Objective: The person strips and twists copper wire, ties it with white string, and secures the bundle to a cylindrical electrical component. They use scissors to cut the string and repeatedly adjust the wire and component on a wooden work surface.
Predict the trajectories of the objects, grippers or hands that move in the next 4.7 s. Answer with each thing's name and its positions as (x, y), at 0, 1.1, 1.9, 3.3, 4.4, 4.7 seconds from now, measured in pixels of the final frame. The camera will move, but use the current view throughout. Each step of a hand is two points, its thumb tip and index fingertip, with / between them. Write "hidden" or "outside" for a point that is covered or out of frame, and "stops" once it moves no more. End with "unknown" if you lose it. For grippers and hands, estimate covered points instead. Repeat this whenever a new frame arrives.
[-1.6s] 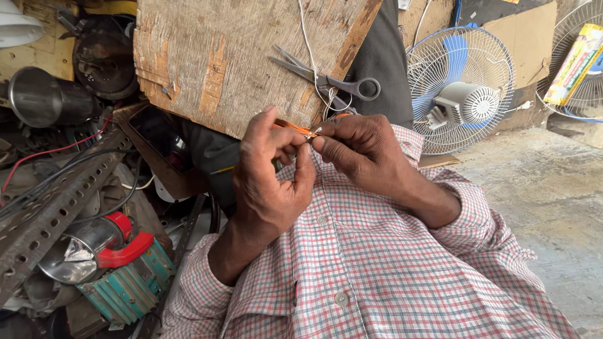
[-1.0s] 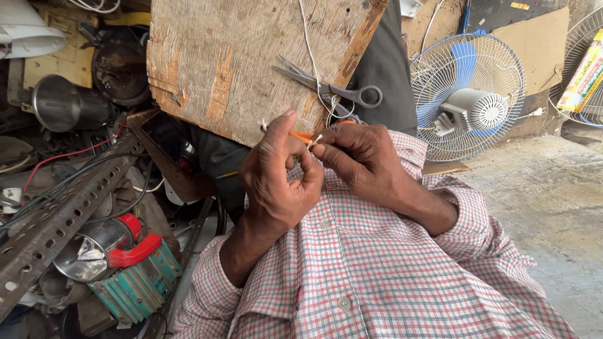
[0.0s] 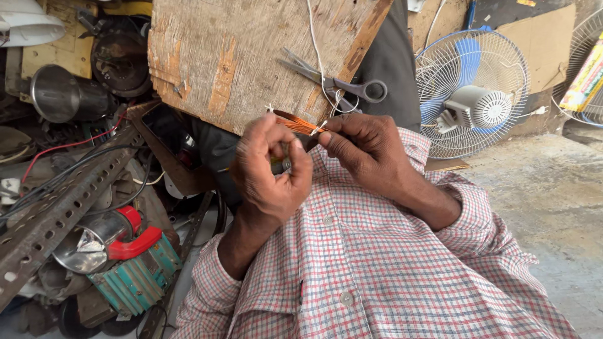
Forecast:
copper wire coil: (296, 122) (305, 130) (288, 166) (198, 199) (250, 157) (223, 157)
left hand: (307, 141)/(276, 115) (190, 144)/(172, 123) (270, 151)/(298, 164) outside/(77, 262) (148, 174)/(136, 149) (331, 128)/(339, 88)
right hand: (324, 137)/(318, 135) (336, 132)/(325, 133) (316, 169)/(306, 90) (349, 140)/(336, 145) (344, 125)/(336, 143) (339, 122)/(325, 137)

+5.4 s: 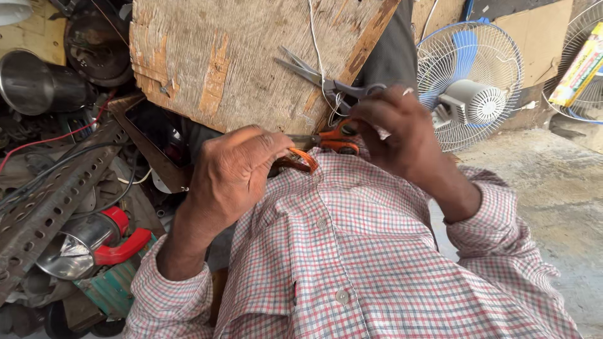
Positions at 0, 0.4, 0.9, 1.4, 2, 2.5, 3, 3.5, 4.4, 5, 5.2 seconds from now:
copper wire coil: (294, 160) (285, 161) (280, 168) (287, 185) (292, 195) (280, 212) (273, 212) (291, 200) (305, 207) (299, 199) (307, 197)
white string: (319, 61) (310, 60) (310, 67) (245, 71) (242, 97) (282, 92) (305, 109) (257, 113) (282, 137) (257, 144) (273, 137)
gray-handled scissors: (334, 87) (333, 89) (318, 94) stops
left hand: (278, 149)/(285, 138) (273, 154)/(279, 141) (270, 154)/(275, 146) (275, 171)/(278, 170) (280, 191)/(284, 187) (260, 207)/(263, 202) (258, 202)/(258, 199) (270, 191)/(277, 189) (286, 197)/(286, 198) (275, 191)/(278, 192) (279, 190)/(285, 187)
right hand: (352, 125)/(354, 113) (341, 120)/(346, 105) (344, 122)/(354, 119) (329, 75)/(315, 88) (302, 116)/(289, 116) (297, 162)/(282, 158) (352, 154)/(343, 144) (341, 174)/(334, 157) (331, 183)/(325, 169) (550, 125)/(511, 158) (488, 114)/(457, 137)

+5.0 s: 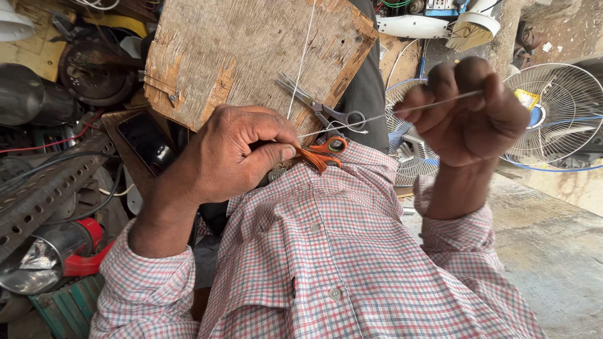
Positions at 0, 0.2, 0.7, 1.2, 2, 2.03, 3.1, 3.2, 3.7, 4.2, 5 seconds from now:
copper wire coil: (311, 158) (316, 159) (301, 191) (185, 177) (307, 170) (306, 168) (277, 161) (270, 157) (259, 125) (212, 136) (200, 152)
white string: (298, 80) (306, 80) (300, 77) (294, 45) (309, 69) (308, 69) (300, 44) (297, 45) (293, 30) outside outside
left hand: (291, 151)/(293, 152) (293, 152)/(298, 150) (279, 189)/(290, 178) (289, 170)/(297, 170) (286, 160)/(290, 155) (284, 159)/(288, 154) (267, 150)/(265, 146) (266, 134)/(263, 134) (257, 149)/(246, 136) (277, 139)/(270, 134) (290, 137)/(281, 134)
right hand: (496, 79)/(474, 103) (456, 79)/(437, 93) (342, 115)/(329, 52) (343, 169)/(275, 63) (316, 161)/(307, 170) (316, 160)/(304, 173) (284, 160)/(281, 165) (285, 168)/(280, 162) (302, 122)/(293, 126) (303, 114)/(296, 120) (308, 114)/(306, 126)

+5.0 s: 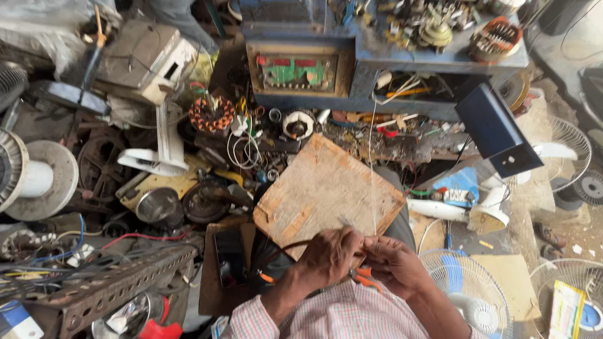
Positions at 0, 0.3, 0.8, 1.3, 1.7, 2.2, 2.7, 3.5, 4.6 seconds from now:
copper wire coil: (294, 250) (291, 248) (298, 263) (292, 249) (297, 254) (293, 256) (304, 260) (298, 261) (294, 261)
white string: (372, 174) (376, 171) (380, 181) (375, 184) (373, 193) (373, 196) (364, 211) (369, 198) (366, 214)
left hand: (360, 248)/(354, 244) (354, 241)/(353, 237) (351, 240)/(351, 233) (352, 239)/(345, 220) (348, 243)/(343, 228) (338, 241)/(337, 238) (356, 258)/(351, 250) (350, 253)/(344, 234) (349, 257)/(343, 237)
right hand: (369, 240)/(367, 248) (364, 245)/(356, 242) (365, 248)/(361, 243) (359, 242)/(359, 242) (358, 249)/(354, 247) (354, 254)/(353, 257) (365, 253)/(358, 265) (359, 257)/(354, 258) (359, 260)/(354, 263)

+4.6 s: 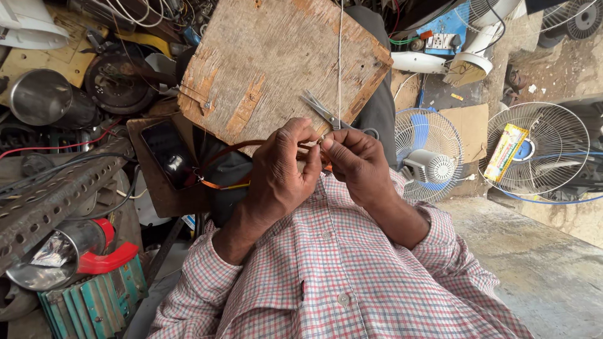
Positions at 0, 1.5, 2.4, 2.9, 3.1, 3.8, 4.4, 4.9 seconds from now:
copper wire coil: (243, 158) (250, 152) (256, 159) (256, 155) (259, 151) (260, 149) (249, 144) (261, 136)
white string: (339, 80) (340, 88) (335, 100) (340, 88) (341, 97) (343, 107) (341, 102) (346, 95)
orange-handled scissors: (327, 167) (327, 167) (327, 167) (327, 167) (327, 167) (341, 159) (367, 180) (340, 174)
left hand: (318, 146)/(307, 122) (323, 156)/(322, 146) (334, 175)/(333, 160) (318, 167)/(314, 162) (316, 153)/(317, 152) (296, 141)/(301, 140) (294, 136)/(298, 132) (302, 132)/(305, 130)
right hand: (330, 143)/(324, 147) (326, 155)/(320, 156) (331, 155)/(332, 169) (320, 172)/(319, 162) (356, 142)/(361, 125) (339, 184)/(330, 167) (381, 207)/(354, 165) (363, 195)/(325, 180)

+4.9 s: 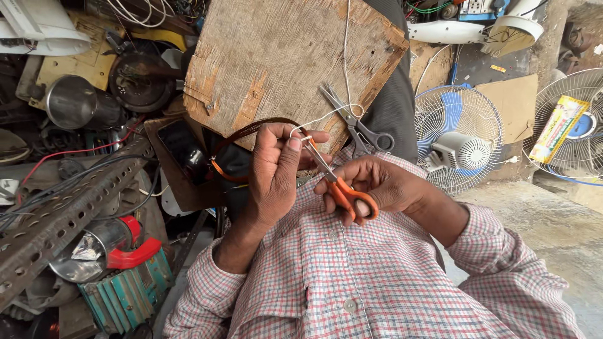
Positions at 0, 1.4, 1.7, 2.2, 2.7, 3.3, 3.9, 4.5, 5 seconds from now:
copper wire coil: (250, 146) (255, 154) (257, 157) (248, 160) (232, 159) (229, 164) (88, 259) (288, 175) (338, 113)
white string: (348, 89) (362, 112) (365, 118) (355, 115) (336, 73) (292, 114) stops
orange-handled scissors: (337, 184) (331, 177) (328, 180) (326, 189) (320, 183) (376, 178) (366, 162) (357, 179) (345, 202)
left hand: (294, 139)/(299, 135) (306, 148)/(306, 149) (312, 157)/(311, 159) (310, 169)/(308, 169) (305, 166)/(302, 164) (260, 176)/(258, 152) (5, 280)/outside (358, 273)/(373, 258) (244, 203)/(198, 163)
right hand: (363, 207)/(323, 189) (350, 207)/(314, 178) (348, 209)/(315, 182) (342, 219)/(313, 189) (328, 210)/(304, 185) (386, 204)/(369, 164) (381, 178)/(377, 172) (379, 153)/(342, 178) (390, 154)/(387, 187)

